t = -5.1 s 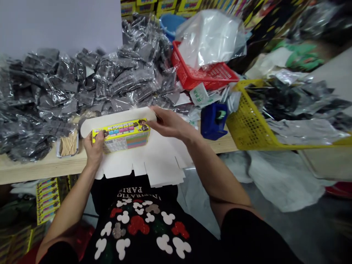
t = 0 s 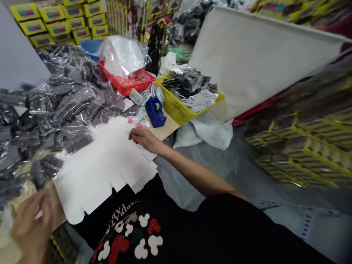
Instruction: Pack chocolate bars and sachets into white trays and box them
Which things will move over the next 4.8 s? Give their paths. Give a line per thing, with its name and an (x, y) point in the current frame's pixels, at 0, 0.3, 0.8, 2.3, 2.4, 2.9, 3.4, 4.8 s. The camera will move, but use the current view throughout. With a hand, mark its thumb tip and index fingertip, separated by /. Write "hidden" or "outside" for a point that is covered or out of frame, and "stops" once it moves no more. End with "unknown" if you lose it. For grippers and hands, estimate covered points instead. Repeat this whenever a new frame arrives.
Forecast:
thin wooden stick: hidden (173, 115) (104, 183) hidden hidden (75, 179) hidden hidden
left hand: (69, 201)/(69, 179) (84, 179)/(87, 172) (102, 187)/(106, 184) (25, 200)/(23, 202) (26, 201)/(26, 203) (64, 182)/(70, 182) (5, 219)/(0, 210) (34, 199)/(28, 188)
right hand: (132, 135)/(129, 140) (173, 117)/(169, 113) (108, 181)/(107, 187) (119, 136)/(118, 139) (122, 135)/(118, 137) (81, 183)/(73, 183) (109, 169)/(103, 172) (93, 155)/(81, 150)

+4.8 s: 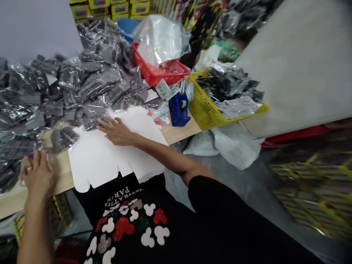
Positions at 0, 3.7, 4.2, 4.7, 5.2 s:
yellow and white foldable box blank: (113, 153) (109, 134) (62, 144) (93, 127) (76, 134)
left hand: (51, 159)/(47, 149) (118, 170)/(101, 148) (48, 179)/(46, 158) (66, 152)/(59, 149) (69, 183)/(55, 142)
right hand: (106, 135)/(97, 127) (124, 158)/(112, 156) (112, 131)/(121, 134) (104, 137)/(112, 137) (86, 133)/(105, 135)

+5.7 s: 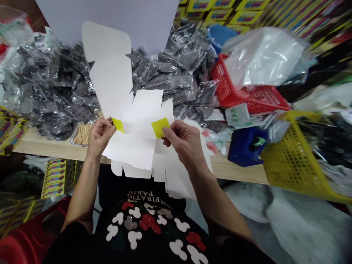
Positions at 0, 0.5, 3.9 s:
yellow and white foldable box blank: (132, 121) (133, 111) (139, 116)
left hand: (118, 129)/(114, 124) (120, 127)/(113, 117) (121, 154)/(121, 134)
right hand: (160, 128)/(168, 138) (140, 149)/(138, 144) (143, 133)/(143, 125)

